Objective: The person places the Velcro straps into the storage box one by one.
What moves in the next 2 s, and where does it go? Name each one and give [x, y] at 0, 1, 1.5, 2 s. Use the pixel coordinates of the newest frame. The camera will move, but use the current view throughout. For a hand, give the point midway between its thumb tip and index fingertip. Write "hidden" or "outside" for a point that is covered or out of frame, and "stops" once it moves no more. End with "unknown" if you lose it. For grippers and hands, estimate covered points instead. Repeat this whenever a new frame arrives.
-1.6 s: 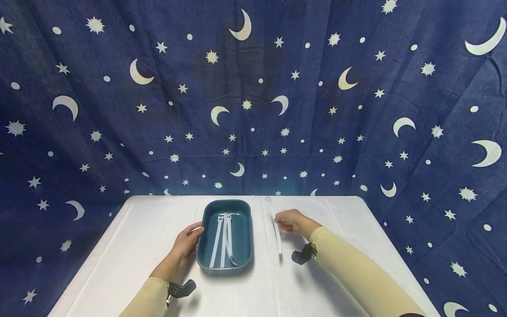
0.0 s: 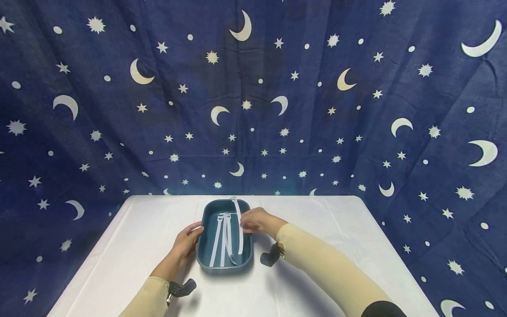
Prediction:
white Velcro strap: [241, 227] [231, 227] [230, 230] [230, 234]
right hand: [242, 224] [235, 226] [232, 230] [234, 234]

